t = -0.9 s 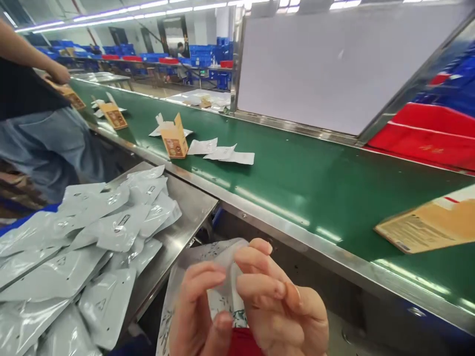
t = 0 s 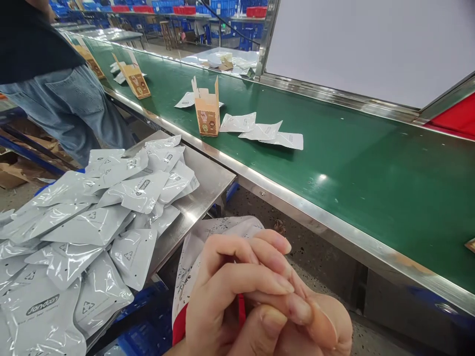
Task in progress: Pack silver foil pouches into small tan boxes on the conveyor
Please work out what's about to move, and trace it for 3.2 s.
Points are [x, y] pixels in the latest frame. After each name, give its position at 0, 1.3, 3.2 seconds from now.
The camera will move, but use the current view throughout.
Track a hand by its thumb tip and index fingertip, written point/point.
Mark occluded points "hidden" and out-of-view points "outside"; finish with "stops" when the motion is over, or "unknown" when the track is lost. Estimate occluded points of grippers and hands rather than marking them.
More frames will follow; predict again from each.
small tan box: [208, 115] [208, 115] [279, 147]
left hand: [289, 319]/[291, 291] [266, 294]/[272, 295] [285, 158]/[260, 127]
right hand: [317, 353]/[284, 257] [289, 341]/[279, 262] unknown

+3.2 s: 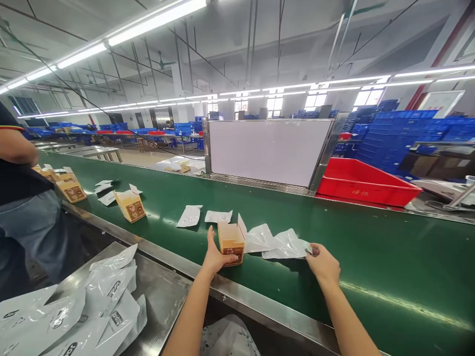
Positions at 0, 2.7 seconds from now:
small tan box: [131, 206] [218, 234]
silver foil pouch: [190, 216] [243, 230]
left hand: [235, 257]/[212, 229] [214, 247]/[208, 224]

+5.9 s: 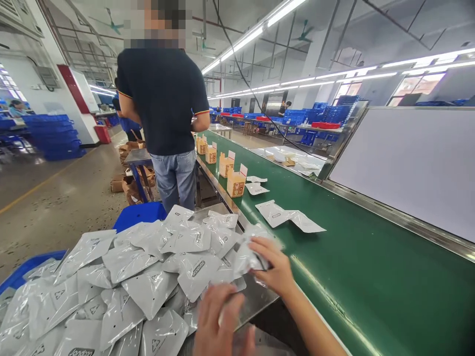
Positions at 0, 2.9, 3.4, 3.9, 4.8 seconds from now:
small tan box: hidden [254, 186] [254, 186] [261, 192] [364, 288]
silver foil pouch: hidden [366, 290] [366, 290] [381, 290] outside
left hand: [235, 304]/[234, 280] outside/[344, 307] [269, 227]/[260, 213] [264, 199]/[251, 184] [334, 285]/[362, 269]

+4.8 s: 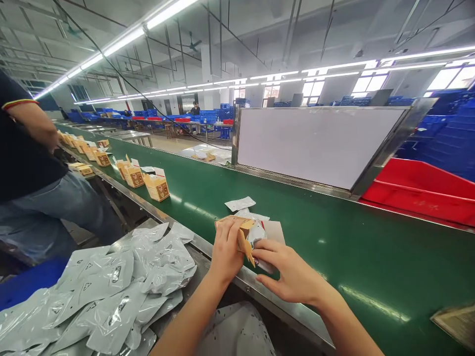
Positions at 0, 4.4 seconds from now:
left hand: [239, 244]/[246, 225] [190, 210]/[187, 191]
right hand: [259, 271]/[251, 264] [262, 222]/[270, 213]

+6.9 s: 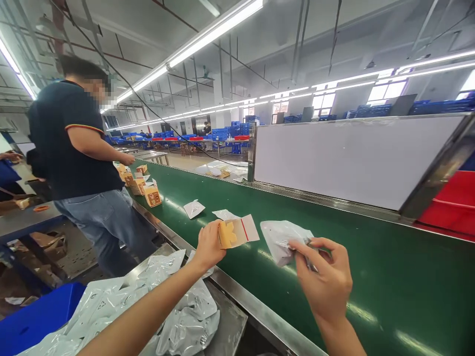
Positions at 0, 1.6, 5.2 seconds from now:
small tan box: [235, 232] outside hidden

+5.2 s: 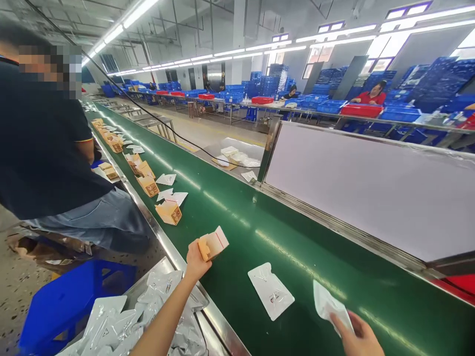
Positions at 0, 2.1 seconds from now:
silver foil pouch: [271, 290] [302, 311]
right hand: [336, 309]/[346, 312] [302, 310]/[314, 306]

